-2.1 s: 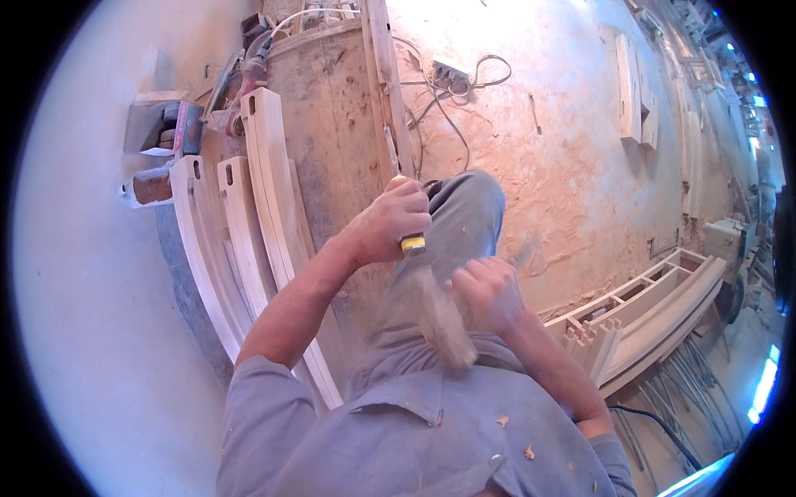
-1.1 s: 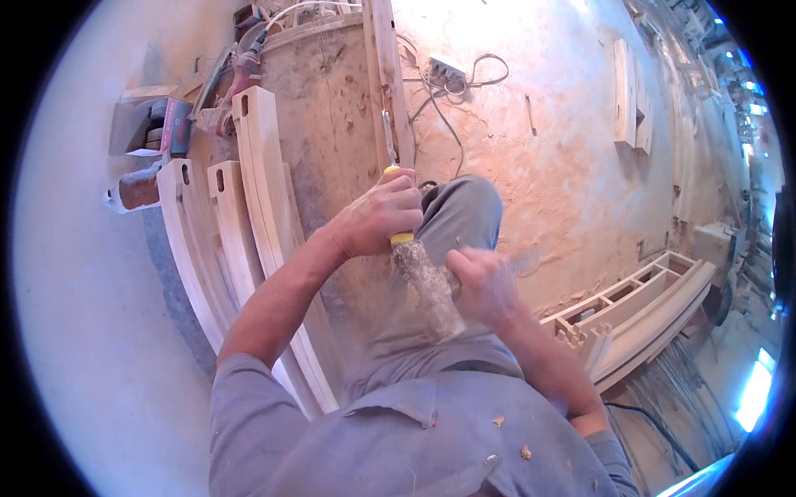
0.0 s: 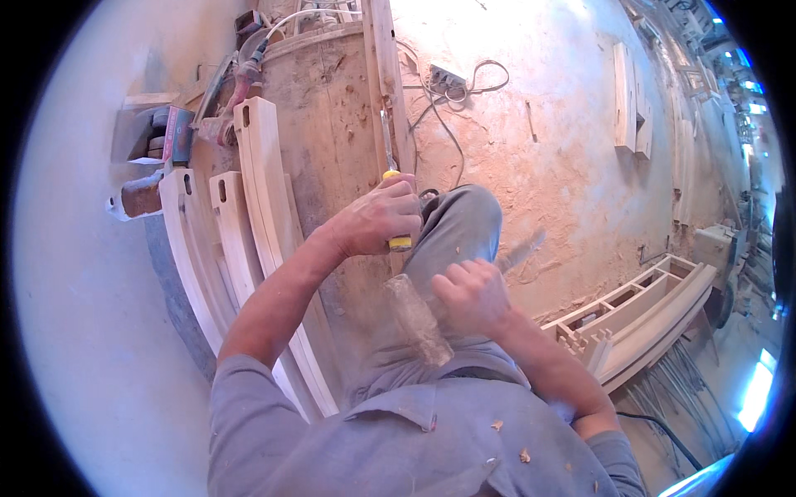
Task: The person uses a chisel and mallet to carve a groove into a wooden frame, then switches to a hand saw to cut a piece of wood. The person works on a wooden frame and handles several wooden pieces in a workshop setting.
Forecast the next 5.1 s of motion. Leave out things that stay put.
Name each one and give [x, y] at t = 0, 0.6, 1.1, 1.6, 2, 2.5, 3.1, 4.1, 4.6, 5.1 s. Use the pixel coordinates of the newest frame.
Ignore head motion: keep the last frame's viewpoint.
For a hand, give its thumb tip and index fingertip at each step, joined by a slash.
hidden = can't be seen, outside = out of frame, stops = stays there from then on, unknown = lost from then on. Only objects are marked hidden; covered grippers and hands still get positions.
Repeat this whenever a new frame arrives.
chisel with yellow and black handle: [393, 180] [396, 183] [401, 171] [397, 161] [397, 164] [395, 157] [397, 163] [396, 156] [288, 92] [339, 81]
short-handled mallet hammer: [443, 307] [458, 297] [451, 309] [455, 270] [448, 279] [455, 282] [451, 299] [448, 263] [473, 274] [482, 248]
left hand: [398, 237]/[408, 229] [403, 243]/[408, 236] [412, 229]/[417, 219] [419, 218]/[416, 211] [413, 217]/[413, 213] [420, 203]/[411, 200] [409, 210]/[410, 205] [411, 206]/[411, 200] [310, 64]/[299, 56] [333, 34]/[333, 36]
right hand: [446, 289]/[450, 286] [454, 292]/[466, 291] [443, 296]/[465, 297] [449, 267]/[460, 268] [447, 273]/[455, 269] [459, 275]/[462, 270] [439, 281]/[456, 283] [446, 260]/[454, 258] [458, 277]/[465, 271] [458, 259]/[465, 246]

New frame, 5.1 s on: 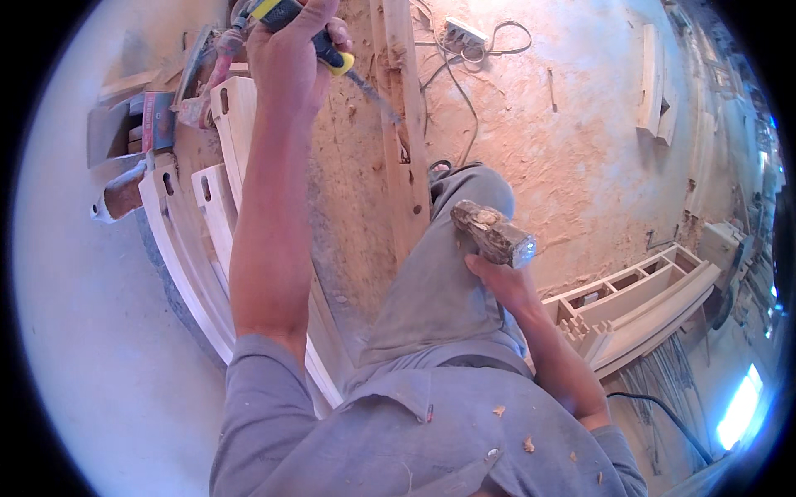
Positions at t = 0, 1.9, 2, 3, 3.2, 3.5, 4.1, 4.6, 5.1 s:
chisel with yellow and black handle: [333, 56] [403, 43] [404, 44] [331, 86] [306, 82] [364, 46] [381, 60] [403, 47] [400, 66]
short-handled mallet hammer: [496, 246] [568, 12] outside [485, 8] [470, 13] [491, 4] hidden hidden hidden
left hand: outside outside/[418, 2] outside/[411, 3] [335, 33]/[319, 59] [304, 16]/[291, 38] outside outside outside outside/[422, 5]
right hand: [470, 257]/[478, 241] outside outside [468, 4]/outside [469, 25]/[473, 20] [484, 23]/[491, 15] outside outside outside

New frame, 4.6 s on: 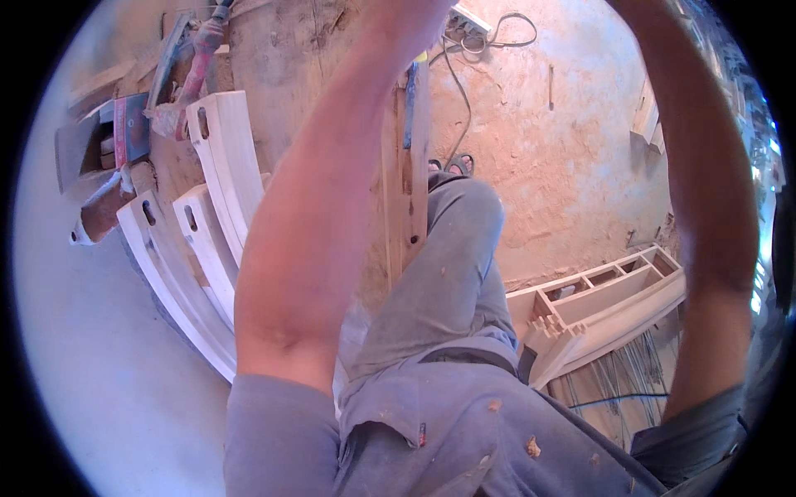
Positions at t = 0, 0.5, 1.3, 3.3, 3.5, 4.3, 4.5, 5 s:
chisel with yellow and black handle: [414, 65] [408, 89] [415, 79] [416, 89] [416, 87] [411, 88] [416, 85] [315, 188]
short-handled mallet hammer: hidden hidden hidden hidden [609, 42] [566, 75] [555, 84] [529, 105]
left hand: outside/[439, 6] [448, 5]/[445, 16] [444, 17]/[443, 24] [444, 14]/[439, 24] [444, 16]/[442, 25] [432, 22]/[426, 32] [441, 27]/[432, 35] [340, 139]/[313, 157]
right hand: outside outside outside outside outside outside outside [510, 125]/[518, 113]

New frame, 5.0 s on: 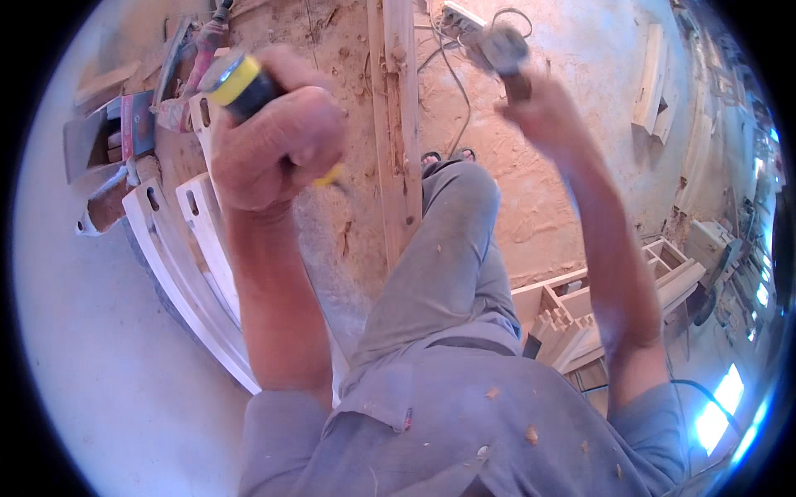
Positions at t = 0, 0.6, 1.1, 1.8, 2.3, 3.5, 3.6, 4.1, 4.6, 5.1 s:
chisel with yellow and black handle: [292, 143] [368, 159] [287, 142] [405, 230] [403, 238] [402, 229] [403, 229] [399, 222] stops
short-handled mallet hammer: [515, 83] [529, 266] [507, 299] [511, 291] [448, 340] [442, 320] [442, 336] [443, 314] [427, 319] [440, 316]
left hand: [312, 98]/[291, 117] [391, 163]/[377, 169] [271, 100]/[235, 81] [412, 266]/[421, 262] [416, 267]/[415, 266] [408, 253]/[415, 253] [412, 255]/[417, 254] [409, 254]/[413, 252] [401, 248]/[408, 245] [407, 248]/[412, 245]
right hand: [498, 103]/[505, 92] [506, 272]/[515, 279] [490, 308]/[496, 314] [490, 300]/[495, 301] [445, 340]/[453, 341] [445, 323]/[447, 322] [443, 333]/[443, 332] [443, 318]/[445, 317] [434, 324]/[437, 323] [450, 317]/[444, 309]

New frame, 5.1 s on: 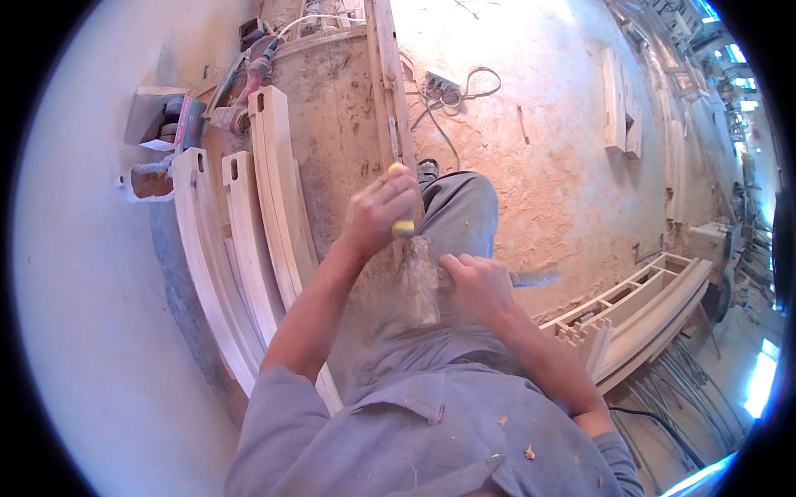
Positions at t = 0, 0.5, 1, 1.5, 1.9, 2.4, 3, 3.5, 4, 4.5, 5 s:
chisel with yellow and black handle: [398, 174] [395, 176] [397, 185] [397, 182] [395, 175] [397, 178] [398, 178] [402, 172] [398, 161] [395, 161] [390, 145]
short-handled mallet hammer: [445, 280] [439, 281] [437, 295] [432, 302] [450, 289] [440, 292] [456, 265] [441, 306] [439, 259] [440, 273] [496, 231]
left hand: [408, 205]/[412, 196] [405, 209]/[408, 201] [401, 218]/[405, 209] [402, 212]/[406, 204] [403, 203]/[407, 194] [406, 208]/[407, 200] [404, 208]/[408, 201] [411, 198]/[414, 190] [410, 184]/[409, 177] [404, 188]/[407, 180] [401, 178]/[401, 166]
right hand: [455, 280]/[448, 270] [443, 279]/[438, 267] [445, 293]/[442, 284] [440, 291]/[436, 286] [460, 288]/[452, 277] [441, 272]/[436, 261] [459, 270]/[456, 257] [450, 288]/[449, 283] [445, 264]/[446, 255] [451, 258]/[448, 250] [494, 234]/[500, 226]

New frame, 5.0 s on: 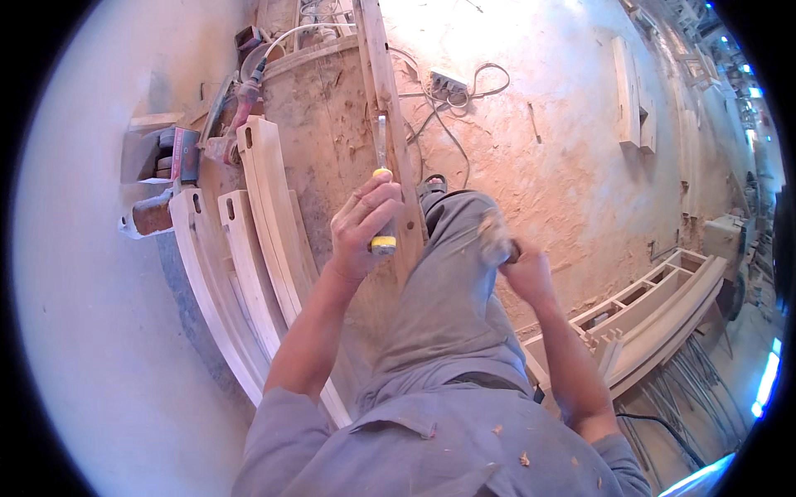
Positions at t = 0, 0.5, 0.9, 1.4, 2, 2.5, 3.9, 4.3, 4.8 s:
chisel with yellow and black handle: [383, 181] [392, 181] [398, 191] [406, 208] [398, 200] [399, 186] [408, 175] [420, 184] [434, 116]
short-handled mallet hammer: [504, 247] [538, 211] [556, 194] stops
left hand: [398, 215]/[395, 205] [405, 212]/[405, 206] [410, 225]/[408, 211] [391, 206]/[395, 197] [393, 189]/[407, 206] [391, 159]/[403, 177] [399, 178]/[405, 167] [393, 213]/[372, 208] [391, 215]/[378, 213]
right hand: [500, 258]/[506, 249] [538, 236]/[549, 223] [430, 220]/[402, 227] [408, 227]/[400, 232] [405, 218]/[397, 210] [404, 198]/[402, 184] [420, 203]/[422, 167] [448, 191]/[425, 168] [462, 130]/[443, 112]

